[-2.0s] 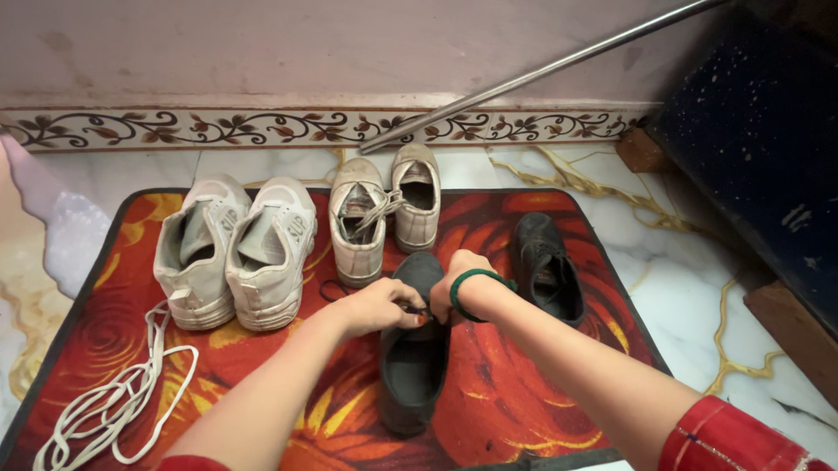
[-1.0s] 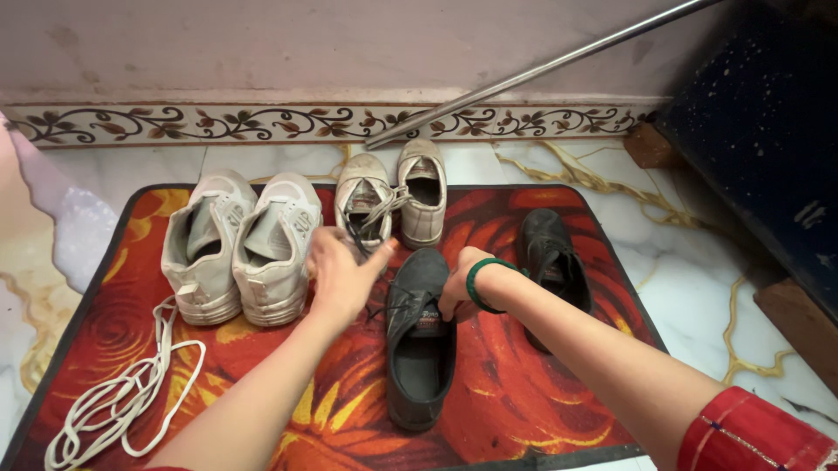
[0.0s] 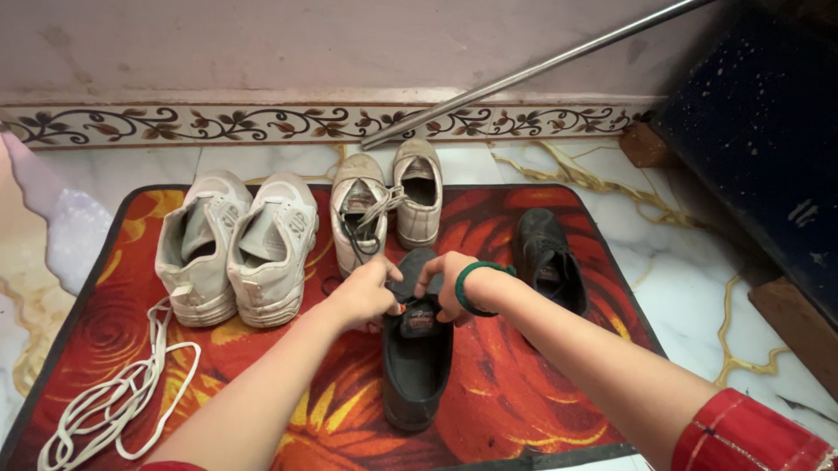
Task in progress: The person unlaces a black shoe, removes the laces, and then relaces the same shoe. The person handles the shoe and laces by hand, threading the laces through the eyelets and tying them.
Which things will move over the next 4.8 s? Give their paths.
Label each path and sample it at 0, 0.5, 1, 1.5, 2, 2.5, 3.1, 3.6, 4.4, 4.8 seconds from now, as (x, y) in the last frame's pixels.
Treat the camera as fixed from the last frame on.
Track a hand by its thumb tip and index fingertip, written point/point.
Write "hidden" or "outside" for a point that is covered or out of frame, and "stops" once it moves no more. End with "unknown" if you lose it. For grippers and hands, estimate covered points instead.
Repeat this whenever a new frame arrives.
black shoe: (418, 340) (418, 334) (419, 339) (417, 338) (417, 332) (417, 331) (416, 331) (415, 329) (414, 318) (414, 313)
right hand: (442, 319)/(423, 300) (444, 315)/(413, 300) (453, 314)/(447, 323) (447, 330)/(426, 303) (414, 290)/(425, 289) (411, 300)/(421, 294) (409, 309)/(418, 300) (413, 306)/(416, 298) (427, 302)/(428, 296) (413, 310)/(421, 296)

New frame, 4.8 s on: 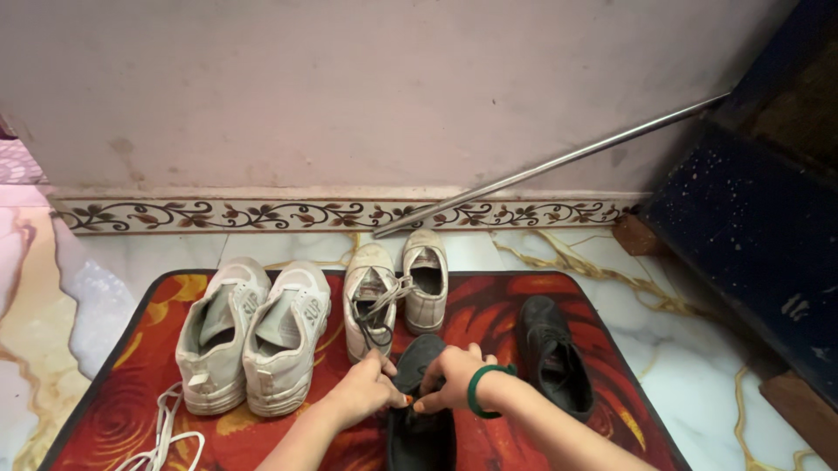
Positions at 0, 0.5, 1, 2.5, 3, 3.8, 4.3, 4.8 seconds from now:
black shoe: (422, 416) (423, 405) (422, 409) (431, 443) stops
black shoelace: (414, 392) (414, 393) (411, 390) (409, 398) (408, 397) (424, 399) (437, 392) (427, 403)
left hand: (403, 402)/(392, 372) (405, 399)/(392, 369) (405, 397)/(393, 370) (410, 406)/(402, 402) (413, 406)/(403, 402) (410, 407)/(407, 398) (410, 410)/(404, 401) (416, 417)/(407, 372)
right hand: (422, 414)/(429, 398) (424, 412)/(423, 400) (422, 395)/(425, 387) (411, 391)/(424, 400) (410, 388)/(425, 402) (427, 390)/(448, 372) (446, 392)/(453, 381) (436, 405)/(440, 389)

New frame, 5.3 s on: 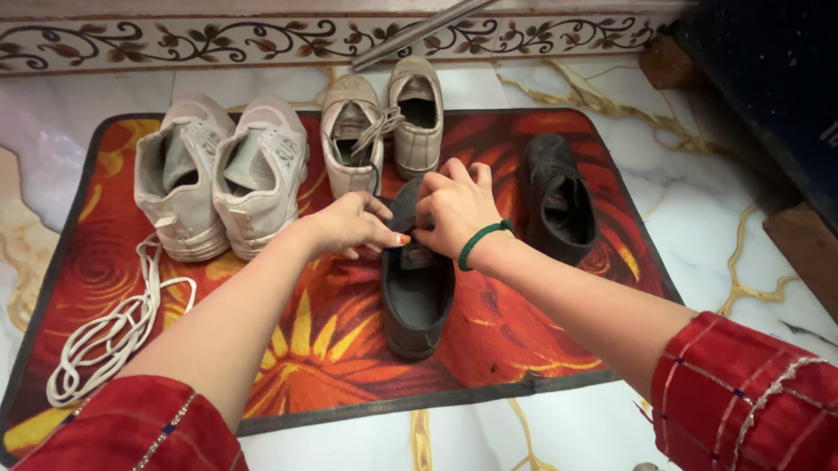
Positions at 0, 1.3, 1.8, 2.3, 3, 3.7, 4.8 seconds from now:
black shoelace: (412, 237) (410, 237) (393, 238) (386, 251) (372, 236) (355, 209) (418, 213)
left hand: (404, 242)/(385, 218) (407, 245)/(386, 209) (397, 241)/(384, 221) (394, 241)/(388, 216) (405, 250)/(433, 236) (410, 241)/(430, 238) (421, 231)/(437, 239)
right hand: (423, 238)/(430, 230) (417, 238)/(430, 235) (402, 249)/(408, 237) (404, 280)/(404, 256) (378, 235)/(389, 210) (371, 206)/(413, 154) (437, 180)/(433, 167)

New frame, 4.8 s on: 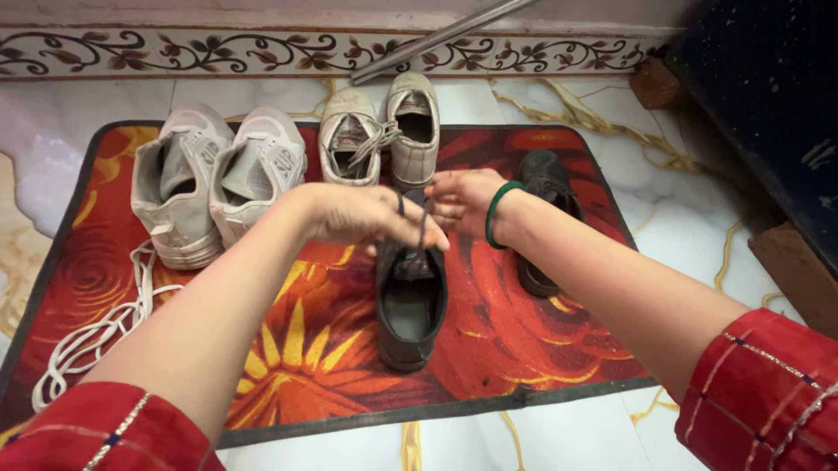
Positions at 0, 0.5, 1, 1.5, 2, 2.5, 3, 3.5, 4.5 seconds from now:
black shoelace: (414, 222) (406, 194) (402, 193) (415, 197) (406, 228) (407, 245) (408, 235) (417, 208) (421, 213)
left hand: (418, 240)/(433, 249) (426, 151)/(409, 182) (405, 204)/(416, 192) (401, 270)/(420, 234) (395, 260)/(417, 229) (392, 255)/(417, 231) (384, 257)/(417, 219) (431, 236)/(419, 251) (424, 213)/(420, 229)
right hand: (433, 191)/(429, 178) (406, 244)/(382, 219) (418, 202)/(419, 214) (410, 196)/(411, 195) (413, 220)/(416, 227) (416, 261)/(417, 267) (418, 225)/(423, 229) (398, 180)/(409, 174) (423, 242)/(444, 235)

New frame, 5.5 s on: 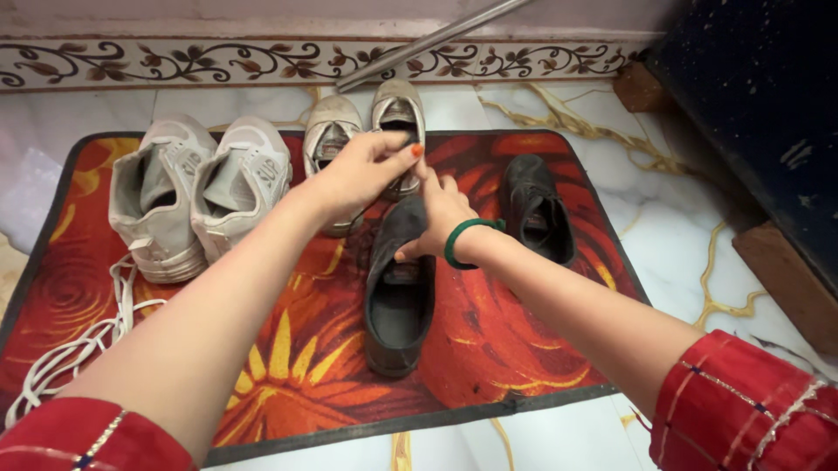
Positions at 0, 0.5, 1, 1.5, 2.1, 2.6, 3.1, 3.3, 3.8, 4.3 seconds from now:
black shoe: (401, 287) (401, 287) (401, 287) (401, 287) (401, 287) (401, 287) (401, 287) (399, 286) (398, 286) (381, 280)
black shoelace: (409, 190) (414, 151) (420, 183) (429, 148) (417, 145) (427, 198) (399, 252) (407, 254) (397, 248) (397, 248)
left hand: (424, 148)/(424, 170) (421, 85)/(432, 112) (380, 177)/(383, 191) (403, 179)/(413, 214) (391, 93)/(399, 105) (417, 126)/(413, 153) (388, 229)/(366, 242) (393, 245)/(378, 252) (389, 281)/(373, 267) (361, 245)/(367, 242)
right hand: (399, 256)/(424, 168) (393, 177)/(384, 190) (444, 125)/(432, 157) (476, 50)/(447, 62) (444, 155)/(426, 169) (412, 183)/(414, 212) (408, 247)/(438, 255) (396, 232)/(414, 241) (409, 288)/(433, 240) (396, 258)/(412, 240)

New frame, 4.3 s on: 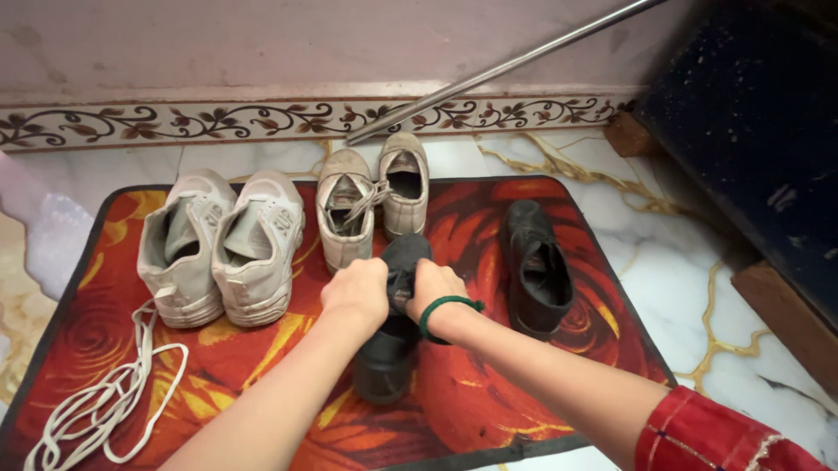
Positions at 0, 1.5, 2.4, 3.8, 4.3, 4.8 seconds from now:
black shoe: (392, 319) (322, 362) (331, 324) (91, 391) stops
black shoe: (536, 268) (536, 268) (536, 268) (425, 269) (384, 262) (383, 259)
left hand: (372, 286)/(377, 283) (322, 337)/(317, 323) (317, 299)/(311, 290) (356, 280)/(340, 271) (382, 274)/(351, 274) (353, 275)/(346, 261)
right hand: (405, 297)/(419, 280) (345, 335)/(339, 307) (341, 298)/(344, 290) (412, 257)/(418, 236) (389, 273)/(386, 234) (407, 269)/(385, 233)

